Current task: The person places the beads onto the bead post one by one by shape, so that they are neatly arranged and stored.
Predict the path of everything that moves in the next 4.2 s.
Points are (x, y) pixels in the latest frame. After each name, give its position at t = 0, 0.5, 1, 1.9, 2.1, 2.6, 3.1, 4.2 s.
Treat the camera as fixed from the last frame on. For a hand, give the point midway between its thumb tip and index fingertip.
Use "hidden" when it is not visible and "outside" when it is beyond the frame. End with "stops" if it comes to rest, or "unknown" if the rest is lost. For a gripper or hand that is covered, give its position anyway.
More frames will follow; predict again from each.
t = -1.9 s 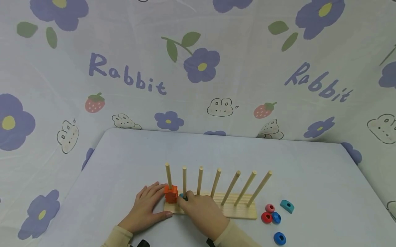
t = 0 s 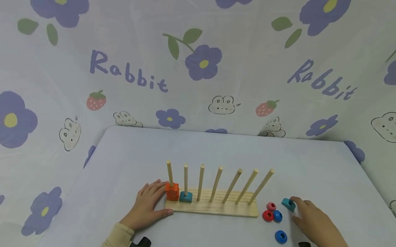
teal half-cylinder bead: (288, 204) (289, 203) (292, 156) (187, 158) (184, 164) (184, 170) (186, 175) (186, 193)
right hand: (286, 204) (287, 199) (290, 159) (198, 161) (193, 166) (193, 171) (192, 176) (190, 192)

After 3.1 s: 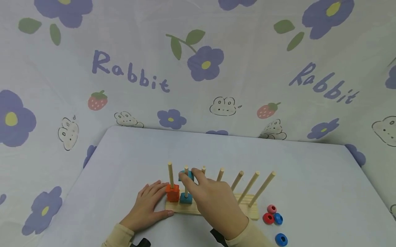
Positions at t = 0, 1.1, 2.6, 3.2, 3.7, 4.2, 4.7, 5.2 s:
teal half-cylinder bead: (186, 176) (186, 194) stops
blue dome bead: hidden hidden (283, 239) hidden hidden (309, 185) (231, 165) (205, 167)
left hand: (179, 191) (179, 191) (191, 190) stops
right hand: (193, 176) (190, 192) (274, 226) unknown

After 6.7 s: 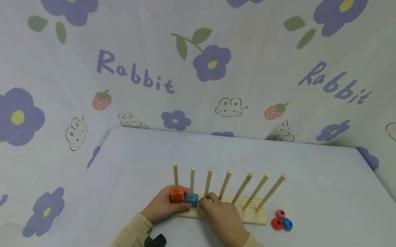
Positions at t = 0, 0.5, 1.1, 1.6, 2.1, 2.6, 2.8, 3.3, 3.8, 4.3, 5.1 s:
blue dome bead: (287, 224) (287, 224) (287, 224) (286, 225) (286, 224) (288, 223) (287, 223) (292, 223) (301, 200) (256, 174) (210, 170)
right hand: (204, 198) (206, 200) (228, 221) (275, 221) (278, 220) (280, 218) (279, 219) (283, 219) (290, 196) (249, 168) (213, 169)

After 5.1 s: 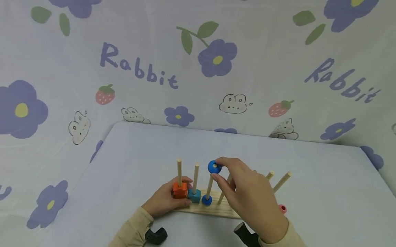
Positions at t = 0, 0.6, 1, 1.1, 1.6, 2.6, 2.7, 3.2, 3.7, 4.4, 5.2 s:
blue dome bead: (215, 167) (214, 174) (212, 181) (211, 183) (209, 195) stops
red dome bead: (280, 221) (280, 221) (280, 221) (280, 221) (280, 221) (280, 221) (279, 220) (278, 218) (276, 217) (278, 218) (247, 185)
left hand: (197, 186) (191, 194) stops
right hand: (217, 166) (213, 166) (211, 180) (211, 183) (210, 190) (225, 202) (239, 204) (269, 221) (272, 214) (275, 213) (243, 183)

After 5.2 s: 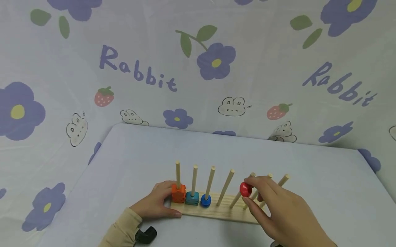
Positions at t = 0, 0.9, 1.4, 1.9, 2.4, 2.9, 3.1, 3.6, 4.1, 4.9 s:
red dome bead: (246, 189) (211, 172) (210, 180) (206, 192) (206, 194) stops
pink round bead: (280, 212) (280, 212) (280, 212) (280, 212) (280, 212) (280, 212) (280, 212) (280, 212) (280, 212) (293, 184)
right hand: (242, 187) (212, 170) (212, 181) (209, 191) (208, 193) (208, 195) (223, 195) (294, 171) (274, 191) (276, 198)

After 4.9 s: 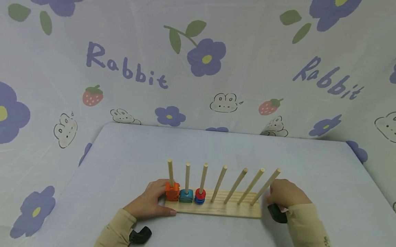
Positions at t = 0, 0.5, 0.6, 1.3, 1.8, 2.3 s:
pink round bead: (284, 179) (293, 158) (295, 153) (228, 166) (221, 173) hidden
right hand: (269, 193) (284, 155) (285, 153) (228, 164) (222, 172) (215, 187)

